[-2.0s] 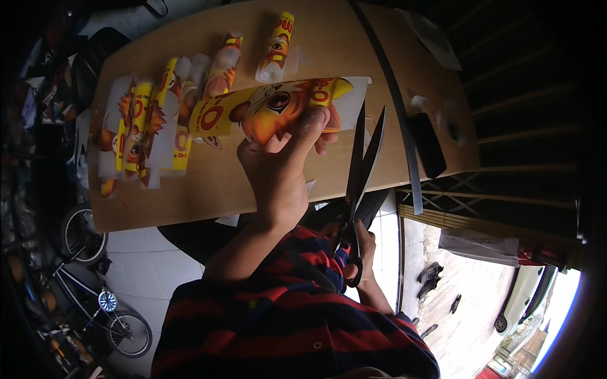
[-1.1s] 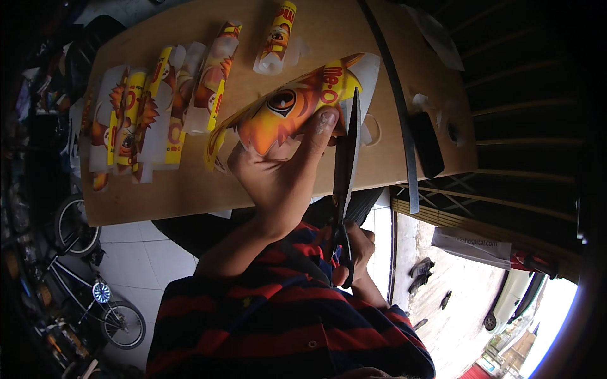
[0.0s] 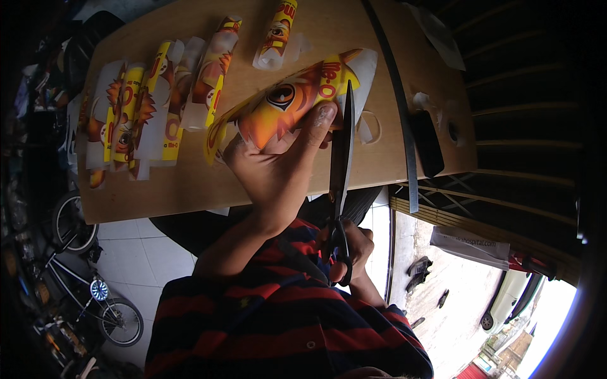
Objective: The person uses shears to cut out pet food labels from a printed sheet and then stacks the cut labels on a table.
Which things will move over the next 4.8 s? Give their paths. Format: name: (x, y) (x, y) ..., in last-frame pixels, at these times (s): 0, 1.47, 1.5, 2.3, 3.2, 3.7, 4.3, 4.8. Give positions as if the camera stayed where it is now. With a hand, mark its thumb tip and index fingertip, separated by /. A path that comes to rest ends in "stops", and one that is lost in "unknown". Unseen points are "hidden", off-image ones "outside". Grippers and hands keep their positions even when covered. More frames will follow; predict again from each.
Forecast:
black shears: (337, 208) (353, 209) (353, 209) (359, 205) (374, 203) (372, 208) (377, 206) (389, 183)
trimmed yellow cat label: (285, 100) (300, 101) (301, 101) (330, 98) (344, 162) (357, 166) (361, 174) (297, 144)
left hand: (328, 114)/(314, 89) (331, 128)/(322, 101) (331, 128)/(322, 102) (344, 115)/outside (404, 122)/(376, 99) (406, 118)/(365, 111) (414, 127)/(382, 113) (363, 133)/(341, 107)
right hand: (327, 283)/(326, 235) (353, 287)/(346, 233) (352, 287)/(346, 232) (354, 292)/(357, 231) (378, 284)/(361, 230) (368, 288)/(355, 229) (376, 292)/(361, 232) (390, 256)/(369, 216)

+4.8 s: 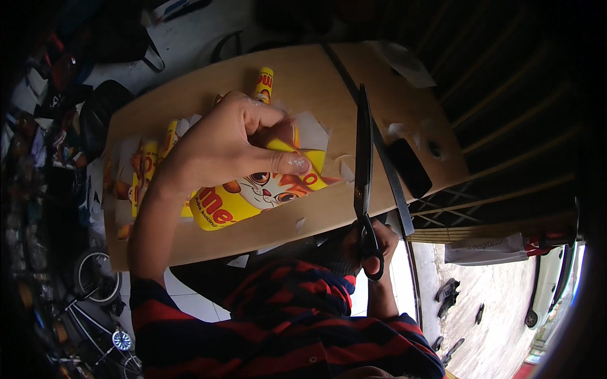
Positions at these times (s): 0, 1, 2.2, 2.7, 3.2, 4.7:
black shears: (363, 208) (360, 173) (333, 234) (329, 235) (330, 236) (337, 234)
trimmed yellow cat label: (266, 188) (313, 175) (246, 155) (255, 152) stops
left hand: (306, 171)/(293, 158) (273, 205)/(304, 189) (271, 155)/(259, 138) (285, 153)/(272, 141) stops
right hand: (372, 267)/(356, 242) (321, 197)/(333, 195) (329, 296)/(328, 257) (327, 301)/(326, 260) (329, 301)/(324, 261) (338, 297)/(337, 260)

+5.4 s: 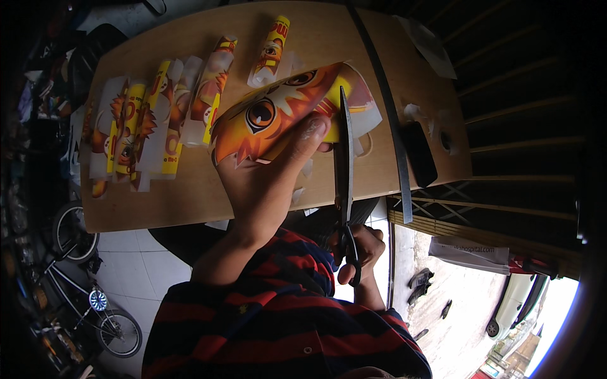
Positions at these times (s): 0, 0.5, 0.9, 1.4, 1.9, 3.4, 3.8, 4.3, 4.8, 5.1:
black shears: (344, 213) (358, 216) (351, 209) (347, 210) (349, 220) (360, 174) (351, 155) (352, 152) stops
trimmed yellow cat label: (282, 109) (317, 115) (276, 135) (296, 158) (310, 163) (233, 123) (228, 49) (232, 65) (242, 55) (245, 48)
left hand: (317, 127)/(303, 98) (292, 234)/(279, 223) (312, 135)/(324, 82) (364, 119)/(336, 111) (364, 118)/(337, 119) (231, 48)/(236, 53) outside/(254, 1) (275, 54)/(264, 26) (255, 38)/(243, 24) (249, 42)/(247, 34)
right hand: (337, 286)/(337, 240) (354, 288)/(351, 238) (354, 289)/(350, 236) (355, 287)/(343, 233) (347, 285)/(339, 234) (355, 205)/(352, 201) (349, 179)/(354, 181) (356, 179)/(355, 185) (359, 180)/(357, 184) (354, 175)/(353, 178)

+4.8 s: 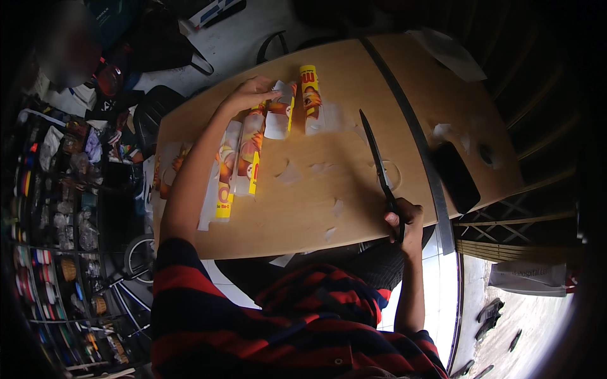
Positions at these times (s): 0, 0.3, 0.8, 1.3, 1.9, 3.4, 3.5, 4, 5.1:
black shears: (385, 185) (385, 185) (363, 189) (365, 184) (373, 194) (347, 185) stops
trimmed yellow cat label: (280, 110) (281, 102) (238, 91) (376, 130) (393, 131) (440, 80) stops
curled cat label sheet: (249, 152) (249, 152) (249, 152) (249, 152) (249, 152) (249, 152) (249, 152) (264, 148) (279, 106)
curled cat label sheet: (226, 166) (226, 166) (226, 166) (226, 166) (226, 166) (226, 166) (226, 166) (226, 166) (263, 64)
curled cat label sheet: (202, 177) (202, 177) (202, 177) (202, 177) (202, 177) (202, 177) (202, 177) (202, 177) (181, 169)
curled cat label sheet: (187, 184) (187, 184) (187, 184) (187, 184) (187, 184) (187, 184) (187, 184) (182, 182) (210, 196)
left hand: (281, 95)/(271, 82) (279, 98)/(277, 91) (222, 100)/(224, 95) (335, 140)/(337, 135) (341, 144)/(345, 135) (322, 153)/(335, 145) (329, 156)/(340, 147) (214, 187)/(191, 164) (173, 191)/(167, 175)
right hand: (385, 215)/(392, 219) (380, 211)/(387, 214) (363, 220)/(382, 215) (367, 212)/(378, 199) (384, 223)/(387, 202) (253, 166)/(240, 148) (248, 181)/(232, 164) (268, 166)/(265, 151) (275, 61)/(275, 53)

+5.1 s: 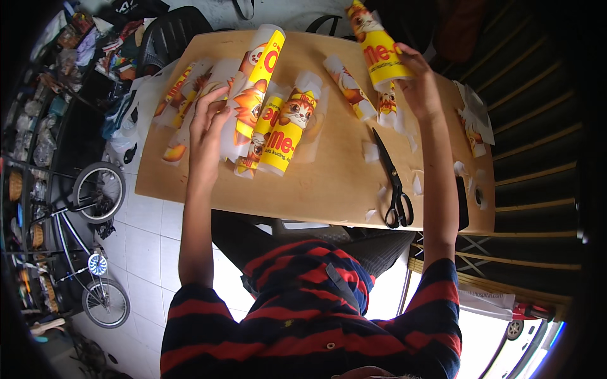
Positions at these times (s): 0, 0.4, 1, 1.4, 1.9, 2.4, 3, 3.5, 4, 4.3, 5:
curled cat label sheet: (377, 47) (330, 87) stops
curled cat label sheet: (253, 90) (328, 142) (328, 147) stops
curled cat label sheet: (291, 123) (296, 115) (277, 123) stops
curled cat label sheet: (261, 133) (261, 133) (247, 119) (343, 121) (310, 123) (304, 129) stops
small rolled cat label: hidden hidden hidden (254, 112) (253, 116) (348, 129) (464, 157) (480, 126) (470, 135) (470, 132) (472, 130)
curled cat label sheet: (176, 92) (176, 92) (176, 92) (176, 92) (176, 92) (176, 92) (184, 88) (170, 94) (165, 95) (155, 97) (329, 104)
left hand: (229, 110)/(226, 89) (296, 134)/(295, 113) (230, 137)/(232, 125) (270, 151)/(261, 129) (240, 142)/(237, 121) (248, 143)/(238, 119) (169, 101)/(169, 97) (150, 105)/(152, 100) (140, 114)/(142, 106) (134, 119)/(135, 109) (294, 151)/(276, 116)
right hand: (399, 55)/(395, 47) (327, 108)/(336, 92) (309, 142)/(315, 119) (324, 124)/(332, 112) (307, 136)/(318, 111) (351, 133)/(342, 120) (472, 152)/(462, 142) (478, 129)/(495, 122) (467, 145)/(475, 135) (466, 140)/(474, 139) (323, 125)/(324, 102)

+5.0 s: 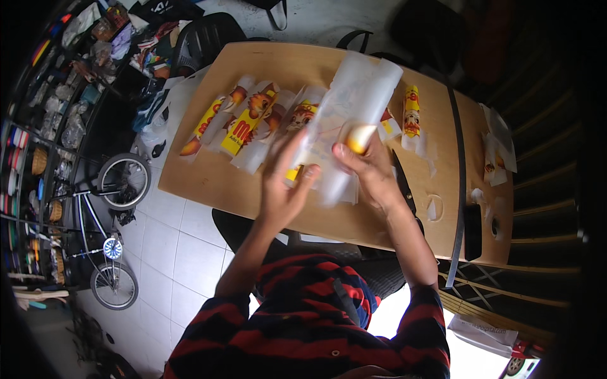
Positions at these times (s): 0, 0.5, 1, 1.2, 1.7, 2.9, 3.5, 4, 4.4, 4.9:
curled cat label sheet: (250, 118) (255, 112) (234, 116) stops
curled cat label sheet: (353, 123) (380, 119) (358, 105) (314, 77) (310, 63) (345, 65) (351, 67) (331, 72) (328, 74) (309, 77)
rolled yellow cat label: (204, 125) (204, 125) (240, 92) (239, 93) (191, 90) (135, 89) (140, 91) (195, 78) (185, 93) (245, 101)
left hand: (315, 166)/(301, 130) (251, 133)/(239, 115) (235, 120)/(219, 106) (232, 121)/(213, 106) (207, 115)/(202, 113) (159, 105)/(153, 103) (165, 105)/(166, 102) (208, 105)/(202, 97) (199, 107)/(200, 106) (233, 132)/(233, 125)
right hand: (345, 144)/(350, 120) (391, 138)/(398, 117) (367, 109)/(378, 88) (324, 79)/(340, 52) (321, 59)/(323, 56) (364, 62)/(351, 66) (371, 63)/(359, 66) (350, 59)/(345, 67) (346, 64)/(337, 69) (330, 62)/(331, 66)

